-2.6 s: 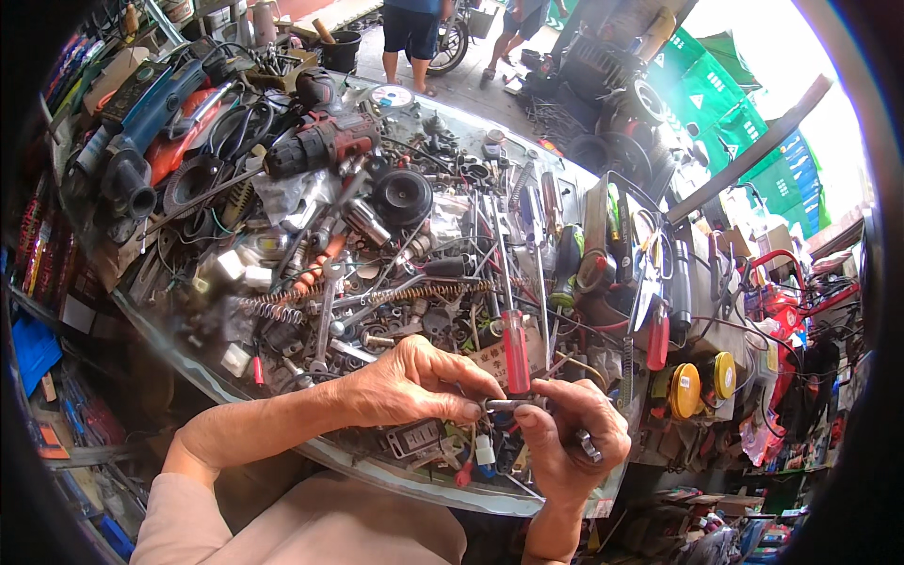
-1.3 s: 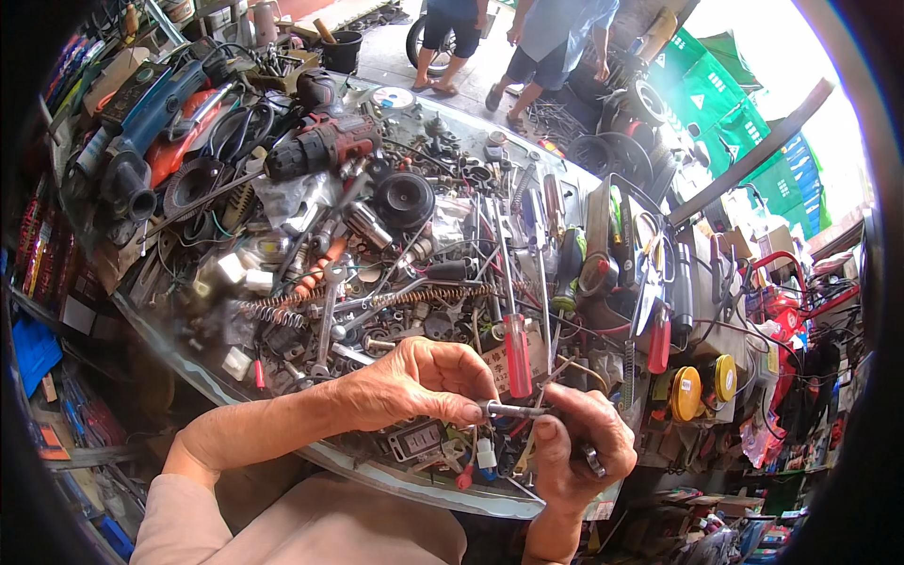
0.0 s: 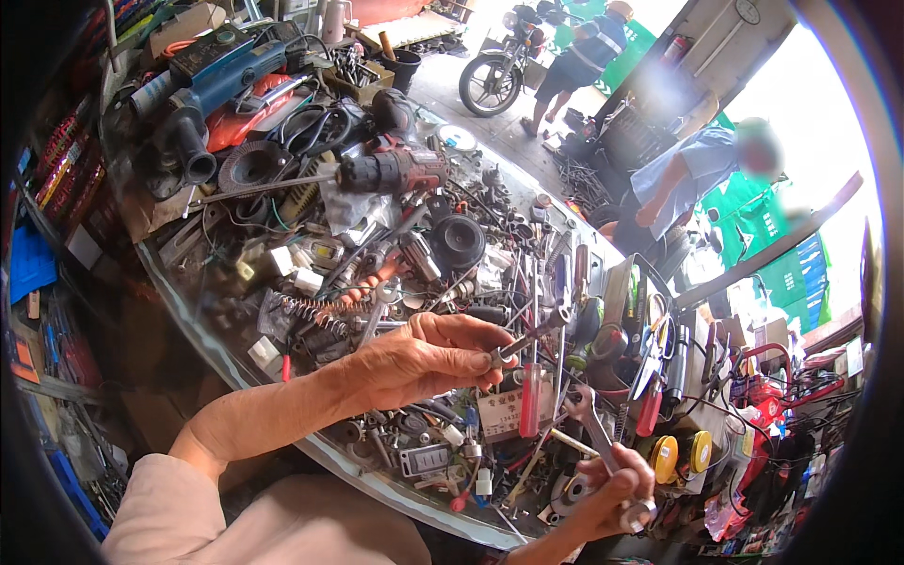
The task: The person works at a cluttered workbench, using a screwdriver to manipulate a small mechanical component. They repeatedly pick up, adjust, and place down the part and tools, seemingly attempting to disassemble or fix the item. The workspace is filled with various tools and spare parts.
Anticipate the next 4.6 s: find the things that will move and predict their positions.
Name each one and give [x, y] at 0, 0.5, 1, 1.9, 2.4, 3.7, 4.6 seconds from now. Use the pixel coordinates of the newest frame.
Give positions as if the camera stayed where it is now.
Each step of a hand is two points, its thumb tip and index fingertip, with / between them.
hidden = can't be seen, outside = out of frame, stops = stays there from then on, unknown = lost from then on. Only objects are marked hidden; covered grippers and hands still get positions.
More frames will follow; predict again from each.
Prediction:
metal eye bolt with nut: [530, 338] [534, 338] [531, 367] [533, 348] [529, 354] [517, 345] [492, 368]
silver open-end wrench: [606, 455] [501, 438] [494, 430] [490, 417] [480, 416] [438, 399] [427, 409]
left hand: [479, 358]/[506, 337] [478, 356]/[507, 336] [478, 364]/[509, 345] [485, 353]/[514, 340] [482, 353]/[509, 345] [474, 329]/[487, 347] [469, 351]/[492, 363]
right hand: [624, 467]/[611, 448] [480, 478]/[485, 456] [479, 466]/[477, 447] [476, 449]/[473, 427] [449, 440]/[470, 416] [457, 429]/[479, 403] [494, 385]/[515, 359]

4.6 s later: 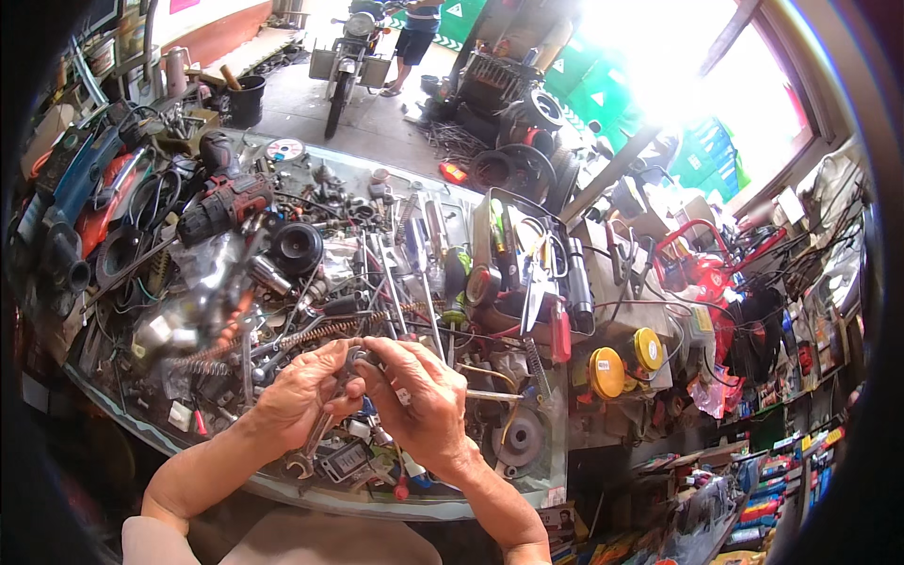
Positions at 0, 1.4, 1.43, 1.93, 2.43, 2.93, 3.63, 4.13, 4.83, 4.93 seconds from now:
metal eye bolt with nut: [362, 355] [353, 340] stops
silver open-end wrench: [325, 414] [320, 402] stops
long L-shaped hex key: hidden hidden hidden hidden hidden hidden hidden [520, 202] [555, 214] [528, 253]
left hand: [339, 346]/[367, 349] [328, 329]/[355, 334] [329, 328]/[355, 333] [324, 328]/[351, 333] [323, 324]/[347, 329] [326, 326]/[352, 332] [325, 327]/[350, 329] [319, 325]/[342, 328] [324, 324]/[350, 326] [329, 327]/[354, 328]
right hand: [367, 370]/[371, 339] [564, 301]/[580, 280] [571, 300]/[587, 281] [509, 280]/[534, 258] [555, 243]/[561, 234] [577, 271]/[588, 254] [505, 211]/[523, 206] [528, 206]/[540, 214] [601, 196]/[588, 199] [590, 230]/[574, 228]

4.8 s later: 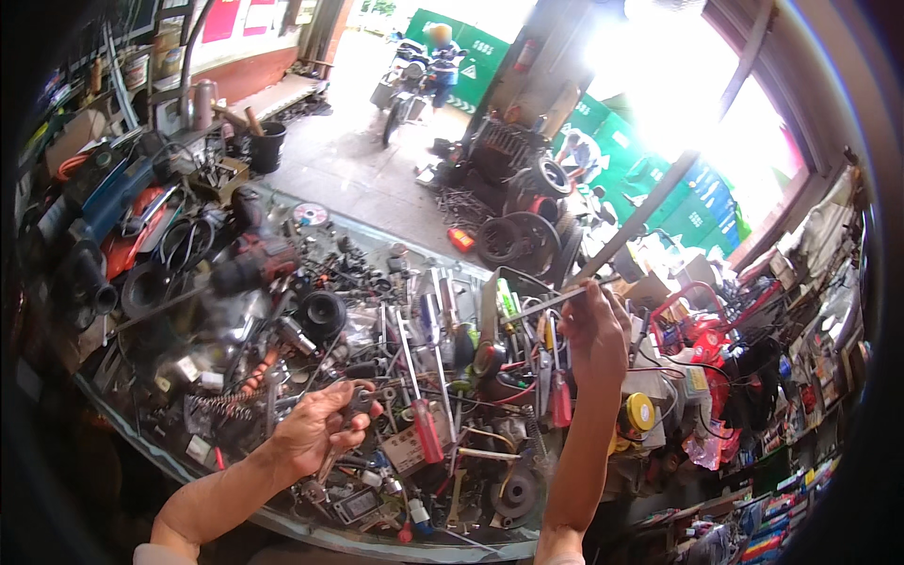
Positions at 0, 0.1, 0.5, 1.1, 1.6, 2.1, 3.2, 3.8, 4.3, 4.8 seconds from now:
metal eye bolt with nut: [367, 397] [367, 398] [390, 399] [391, 403] [392, 403] [392, 403] [380, 401] stops
long L-shaped hex key: [557, 299] [531, 335] [472, 389] [461, 394] [455, 400] [455, 399] [413, 378] [413, 374] [412, 371] [411, 383]
right hand: [597, 284]/[586, 286] [585, 316]/[572, 314] [514, 389]/[524, 372] [492, 395]/[502, 377] [490, 404]/[507, 382] [483, 402]/[502, 382] [446, 345]/[461, 356] [448, 369]/[443, 336] [451, 349]/[440, 338] [444, 371]/[446, 354]

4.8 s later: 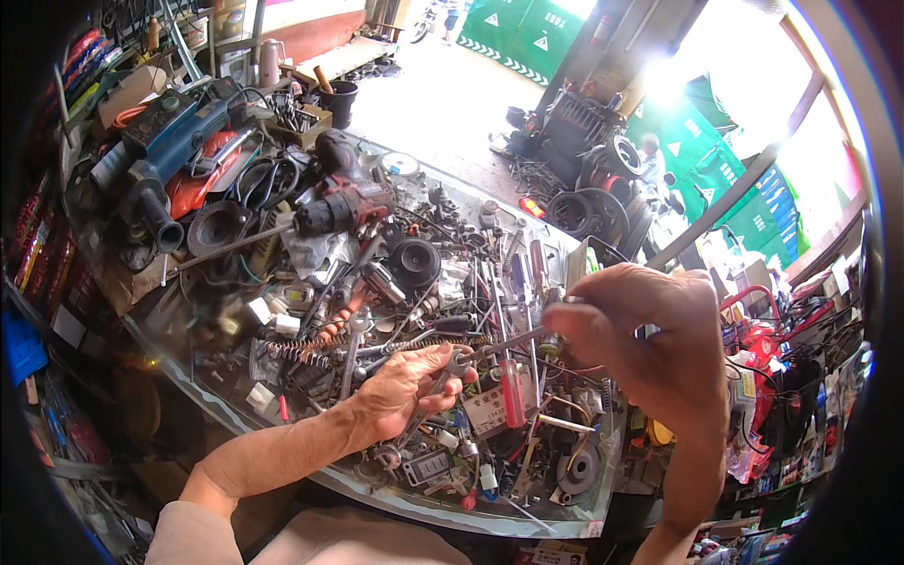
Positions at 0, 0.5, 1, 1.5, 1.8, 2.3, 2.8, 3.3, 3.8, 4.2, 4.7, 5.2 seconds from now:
long L-shaped hex key: [531, 335] [546, 320] [546, 326] [548, 322] [547, 317] [535, 322] [542, 318] [535, 317] [530, 313] [541, 313] [538, 309] [537, 317]
right hand: [569, 324]/[570, 307] [611, 251]/[587, 266] [542, 328]/[547, 305] [526, 332]/[530, 321] [515, 326]/[523, 315] [503, 332]/[514, 327] [496, 338]/[504, 331] [492, 333]/[503, 330] stops

